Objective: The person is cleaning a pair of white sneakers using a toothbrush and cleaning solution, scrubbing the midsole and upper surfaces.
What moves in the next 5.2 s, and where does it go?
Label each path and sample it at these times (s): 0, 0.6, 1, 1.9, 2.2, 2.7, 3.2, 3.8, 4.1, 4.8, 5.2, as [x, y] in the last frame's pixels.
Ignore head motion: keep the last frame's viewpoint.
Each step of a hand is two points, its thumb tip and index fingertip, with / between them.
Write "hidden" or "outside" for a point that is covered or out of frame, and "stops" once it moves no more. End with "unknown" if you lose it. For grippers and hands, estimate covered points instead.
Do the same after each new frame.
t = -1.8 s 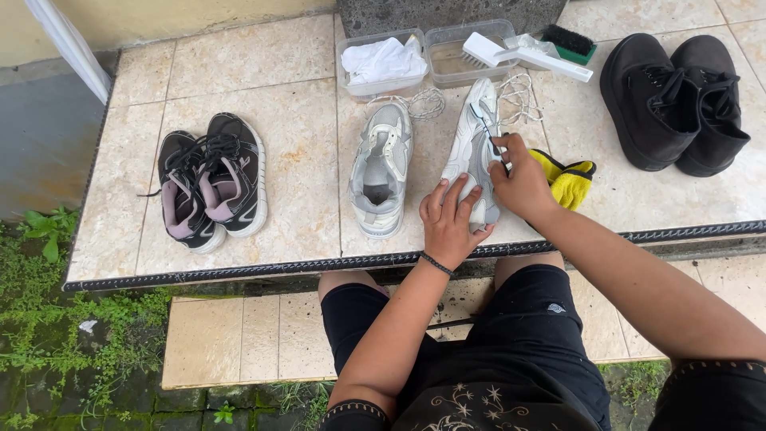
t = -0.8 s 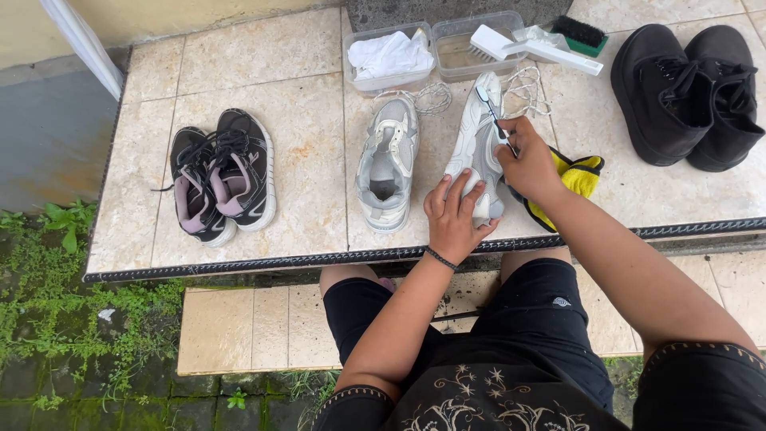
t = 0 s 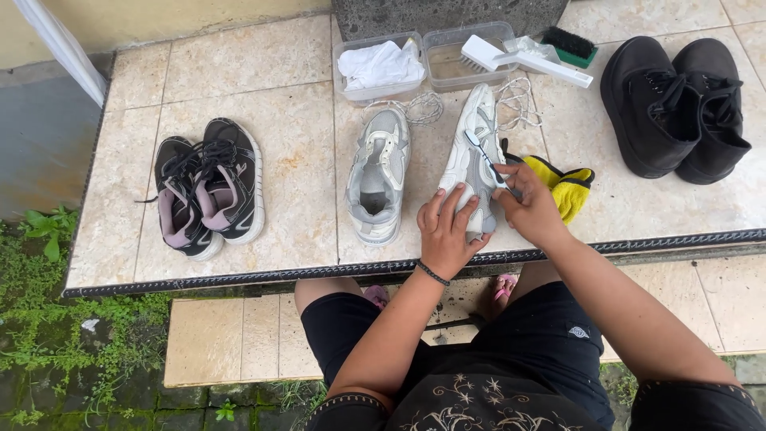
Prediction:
blue and white toothbrush: [488, 162] [481, 162] [488, 165] [490, 148] [489, 146] [483, 164] [484, 167] [475, 192] [481, 181] [481, 177] [483, 151]
left hand: [487, 228]/[477, 200] [487, 227]/[476, 198] [487, 228]/[476, 199] [490, 226]/[477, 198] [497, 234]/[478, 199] [492, 228]/[464, 197] stops
right hand: [500, 192]/[497, 170] [497, 190]/[492, 168] [503, 196]/[498, 173] [503, 176]/[499, 156] [502, 176]/[497, 156] [501, 188]/[492, 167] [508, 191]/[497, 171] [502, 218]/[490, 197] [503, 208]/[494, 186] [500, 208]/[492, 186] [497, 183]/[494, 158]

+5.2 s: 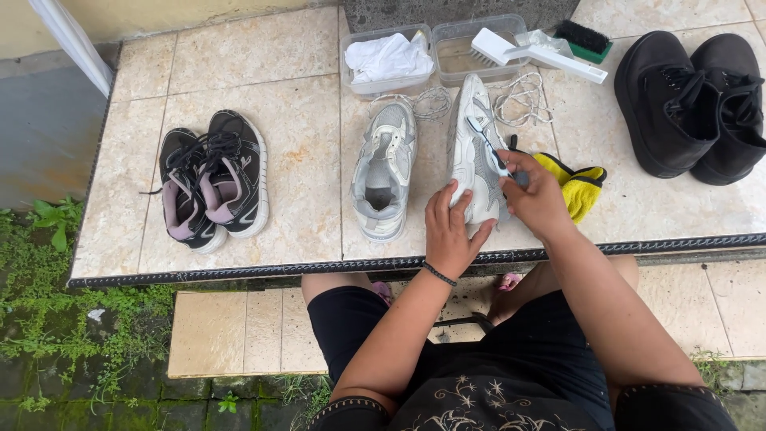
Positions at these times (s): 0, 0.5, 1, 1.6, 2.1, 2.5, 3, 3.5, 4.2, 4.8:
blue and white toothbrush: [492, 147] [491, 171] [488, 139] [490, 165] [484, 173] [533, 160] [559, 110] [524, 18] [495, 47] [475, 51]
yellow and grey cloth: [569, 186] [569, 186] [569, 186] [569, 186] [569, 186] [569, 186] [547, 190] [529, 149] [523, 158] [523, 162]
right hand: [506, 181]/[503, 155] [505, 206]/[503, 179] [497, 172]/[497, 147] [503, 199]/[501, 175] [497, 204]/[496, 181] [528, 204]/[529, 174] [546, 148]/[552, 150] [500, 59]/[509, 58] [495, 81]/[494, 74] [474, 90]/[473, 90]

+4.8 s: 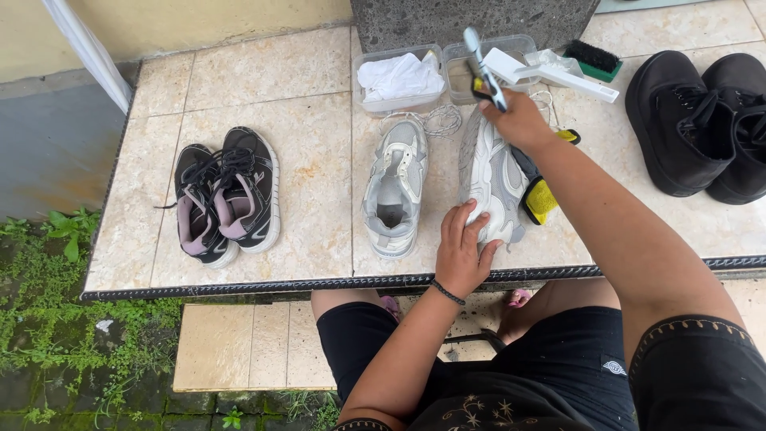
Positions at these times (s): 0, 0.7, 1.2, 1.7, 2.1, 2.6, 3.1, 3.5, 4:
blue and white toothbrush: [485, 71] [497, 61] [504, 67] [494, 80] [490, 76] [491, 66] [504, 60] [486, 85] [490, 87]
right hand: [485, 108]/[483, 108] [488, 94]/[486, 97] [494, 97]/[494, 103] [492, 110]/[493, 116] [492, 106]/[492, 98] [496, 99]/[497, 95] [505, 96]/[506, 88] [500, 113]/[497, 107] [504, 112]/[502, 108]

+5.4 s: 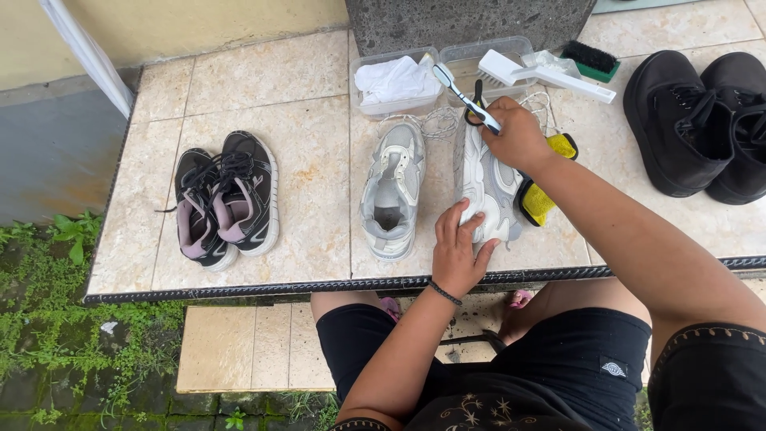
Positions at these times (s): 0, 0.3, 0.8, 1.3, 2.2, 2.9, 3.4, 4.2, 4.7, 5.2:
blue and white toothbrush: [466, 99] [479, 88] [475, 91] [476, 80] [471, 100] [460, 119] [471, 134] [470, 128] [503, 142] [524, 151]
right hand: [485, 126]/[476, 122] [491, 118]/[487, 111] [491, 121]/[483, 109] [488, 115]/[482, 108] [492, 129]/[480, 120] [490, 140]/[473, 134] [498, 158]/[484, 152] [486, 154]/[479, 143] [522, 181]/[508, 172] [535, 174]/[525, 169]

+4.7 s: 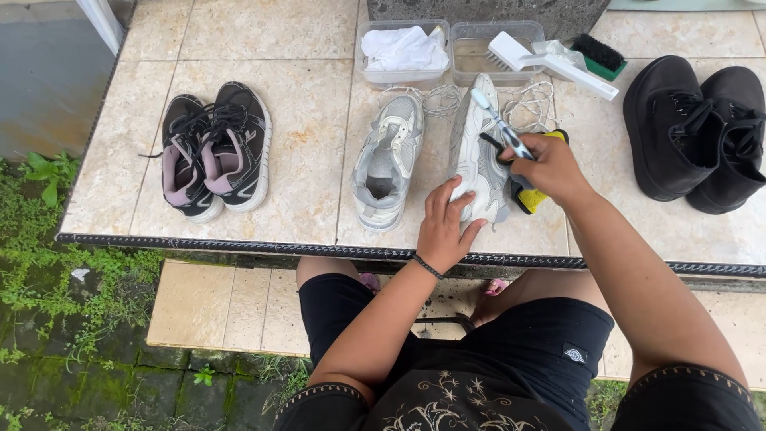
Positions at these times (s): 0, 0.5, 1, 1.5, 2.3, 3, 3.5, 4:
blue and white toothbrush: [503, 126] [523, 137] [490, 158] [490, 164] [495, 165] [495, 166] [499, 148] [498, 152]
right hand: [516, 167]/[503, 156] [530, 161]/[520, 156] [517, 169]/[514, 167] [518, 181]/[516, 169] [523, 183]/[521, 173] [526, 184]/[524, 175] [528, 169]/[529, 158] [524, 172]/[525, 161]

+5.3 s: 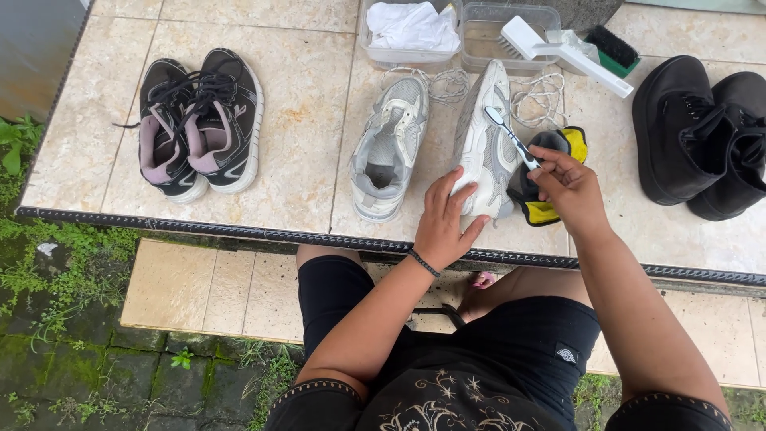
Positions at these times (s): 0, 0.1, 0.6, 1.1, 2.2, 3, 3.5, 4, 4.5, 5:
blue and white toothbrush: [512, 138] [509, 133] [506, 146] [500, 143] [509, 110] [500, 136] [505, 85] [503, 91] [495, 138] [493, 134]
right hand: [535, 172]/[532, 153] [529, 169]/[525, 149] [527, 182]/[524, 162] [519, 179]/[518, 157] [524, 149]/[523, 128] [507, 175]/[511, 153] [510, 117]/[514, 99] [508, 124]/[512, 105] [498, 177]/[502, 157] [498, 172]/[502, 154]

